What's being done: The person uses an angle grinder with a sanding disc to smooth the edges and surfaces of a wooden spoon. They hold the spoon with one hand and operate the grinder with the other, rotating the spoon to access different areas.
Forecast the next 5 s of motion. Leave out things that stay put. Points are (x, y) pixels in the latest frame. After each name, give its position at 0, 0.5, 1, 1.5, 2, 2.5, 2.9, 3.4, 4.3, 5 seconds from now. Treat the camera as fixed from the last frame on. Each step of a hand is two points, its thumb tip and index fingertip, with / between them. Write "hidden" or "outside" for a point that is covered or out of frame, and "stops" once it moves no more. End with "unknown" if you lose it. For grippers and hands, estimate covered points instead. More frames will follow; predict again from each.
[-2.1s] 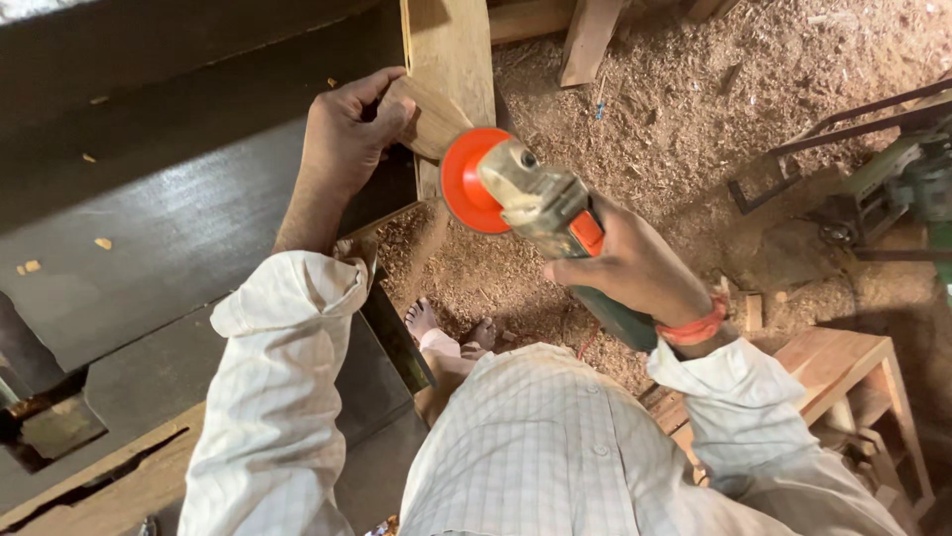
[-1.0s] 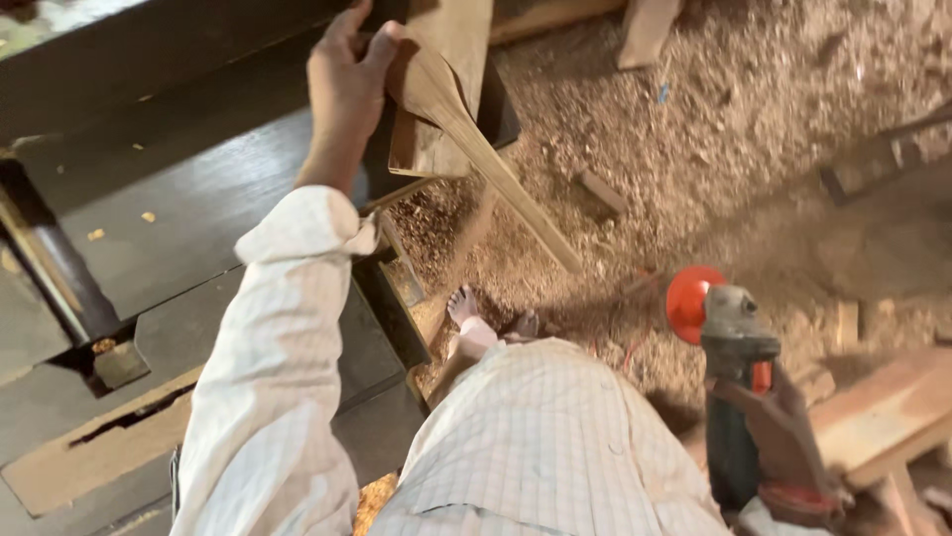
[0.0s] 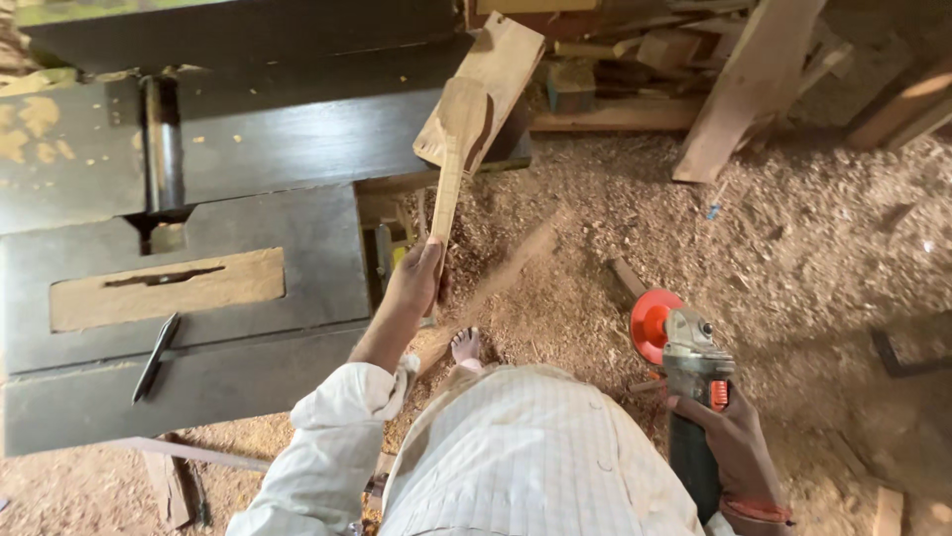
angle grinder with orange disc: (693, 378) (696, 357) (692, 372) (679, 391) (633, 245) (515, 151) (540, 154) (583, 157) (565, 126) (495, 150)
wooden spoon: (451, 171) (465, 178) (459, 187) (478, 175) (501, 102) (537, 88) (451, 115) (491, 108) (474, 96) (503, 78)
left hand: (438, 236)/(452, 260) (458, 245)/(479, 251) (413, 118)/(467, 74) (409, 123)/(445, 88) (441, 133)/(426, 115) (427, 141)/(420, 126) (428, 136)/(417, 126) (421, 140)/(415, 128) (406, 144)/(403, 122) (406, 149)/(401, 129)
right hand: (672, 392)/(681, 369) (677, 375)/(680, 347) (676, 391)/(681, 364) (659, 408)/(671, 384) (597, 285)/(630, 237) (490, 188)/(515, 130) (512, 194)/(542, 132) (545, 192)/(574, 153) (533, 162)/(565, 117) (485, 203)/(504, 132)

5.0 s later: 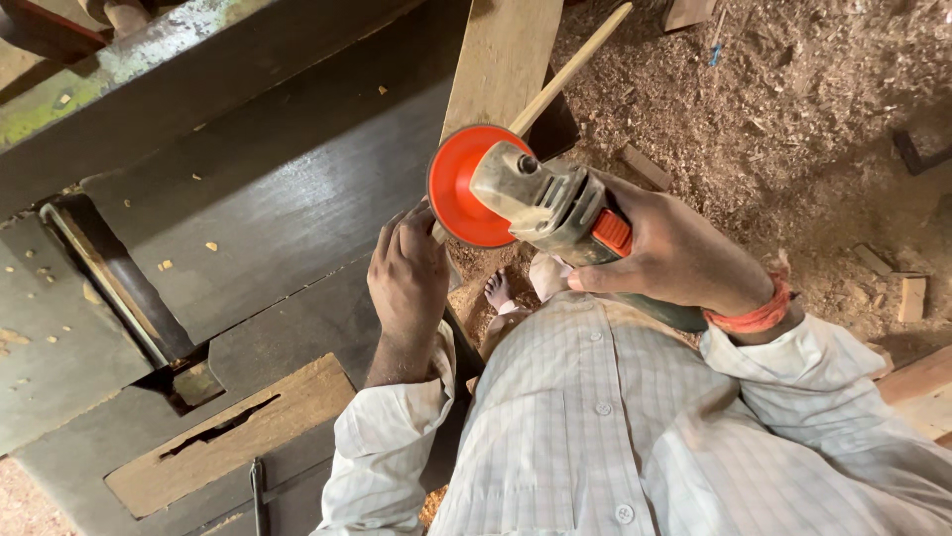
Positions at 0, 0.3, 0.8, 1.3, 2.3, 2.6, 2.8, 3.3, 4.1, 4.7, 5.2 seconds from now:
angle grinder with orange disc: (562, 219) (586, 192) (678, 129) (723, 271) (755, 421) (761, 430) (765, 447) (770, 411) (808, 403) (731, 453) outside
wooden spoon: (524, 122) (474, 190) (504, 156) (339, 371) outside outside outside outside outside outside outside
rectangular wooden block: (501, 67) (501, 67) (501, 67) (501, 67) (501, 67) (501, 67) (501, 67) (501, 67) (398, 482) outside outside
left hand: (438, 228)/(428, 214) (433, 233)/(430, 215) (424, 247)/(411, 241) (402, 390)/(398, 366) (464, 509)/outside (469, 492)/(379, 510) (452, 484)/(375, 495) (493, 339)/(388, 317) (449, 477)/(346, 486) outside (423, 478)/(372, 477)
right hand: (578, 286)/(560, 192) (592, 253)/(587, 160) (649, 183)/(667, 124) (709, 306)/(705, 274) (752, 450)/(735, 412) (758, 459)/(742, 419) (758, 472)/(744, 427) (766, 437)/(755, 407) (765, 422)/(752, 381) (726, 478)/(712, 438) outside/(724, 533)

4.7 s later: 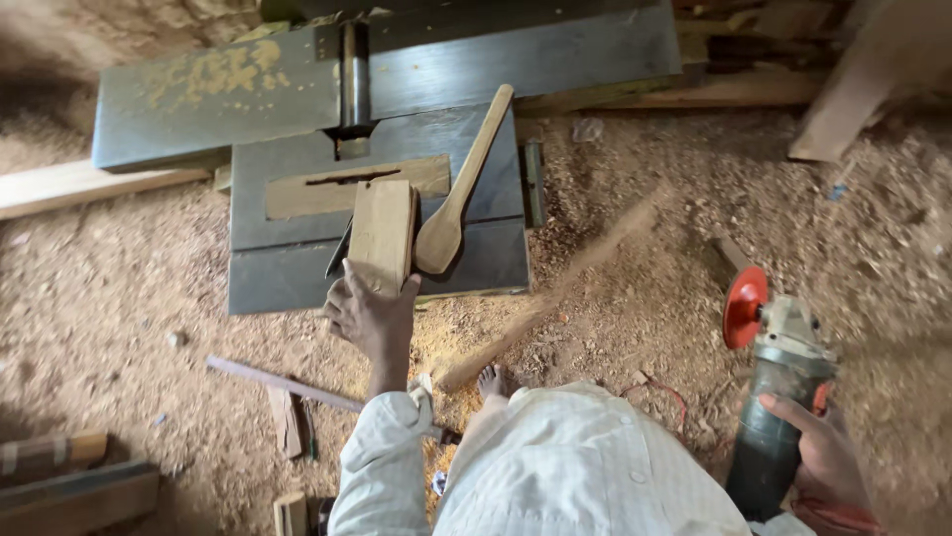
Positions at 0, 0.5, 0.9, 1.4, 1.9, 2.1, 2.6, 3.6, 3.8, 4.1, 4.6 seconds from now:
angle grinder with orange disc: (782, 380) (752, 462) (728, 432) (722, 401) (713, 390) (712, 400) (712, 389) (703, 405) (706, 406) (733, 411) (732, 361)
wooden spoon: (466, 179) (462, 177) (424, 190) (349, 175) (455, 201) (470, 236) (446, 219) (535, 218) (540, 213) (554, 205) (548, 179)
rectangular wooden block: (381, 238) (429, 178) stops
left hand: (421, 285)/(341, 263) (502, 239)/(468, 217) (481, 244)/(485, 241) (418, 199)/(430, 208) (475, 230)/(473, 198) (462, 254)/(482, 239) (404, 275)/(451, 283) (516, 258)/(541, 301) (513, 251)/(525, 247) (545, 204)/(573, 200) (558, 182)/(559, 134)
right hand: (767, 397)/(767, 368) (727, 469)/(742, 436) (707, 446)/(709, 426) (702, 419)/(712, 388) (693, 413)/(698, 390) (692, 415)/(700, 392) (693, 410)/(705, 381) (685, 423)/(695, 389) (686, 424)/(699, 392) (713, 432)/(718, 395) (736, 371)/(702, 355)

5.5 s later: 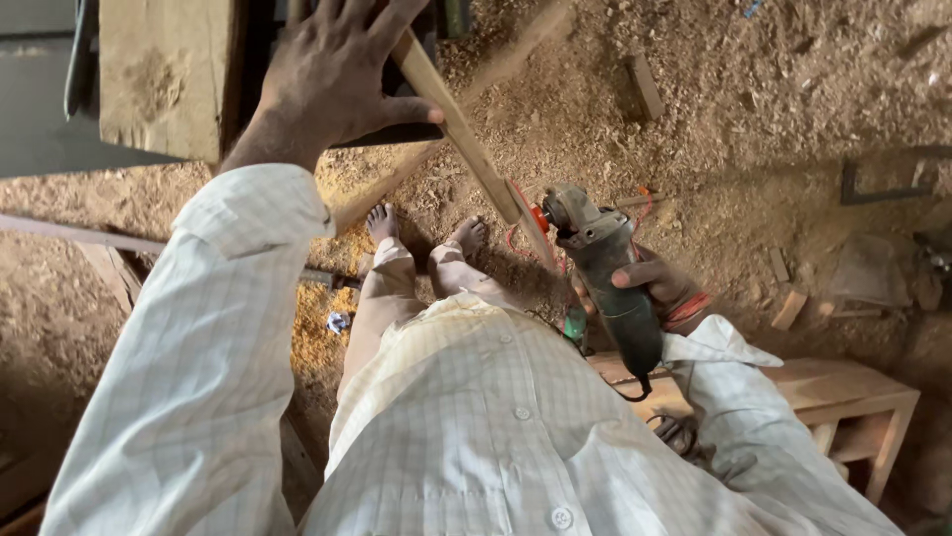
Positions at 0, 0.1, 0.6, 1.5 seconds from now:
angle grinder with orange disc: (602, 265) (605, 270) (600, 289) (602, 285)
wooden spoon: (424, 82) (429, 82) (438, 67) (450, 84)
left hand: (439, 131)/outside (441, 131)/outside (459, 112)/outside (479, 114)/outside
right hand: (610, 275)/(570, 252) (610, 280)/(568, 255) (610, 296)/(568, 272) (612, 293)/(571, 269)

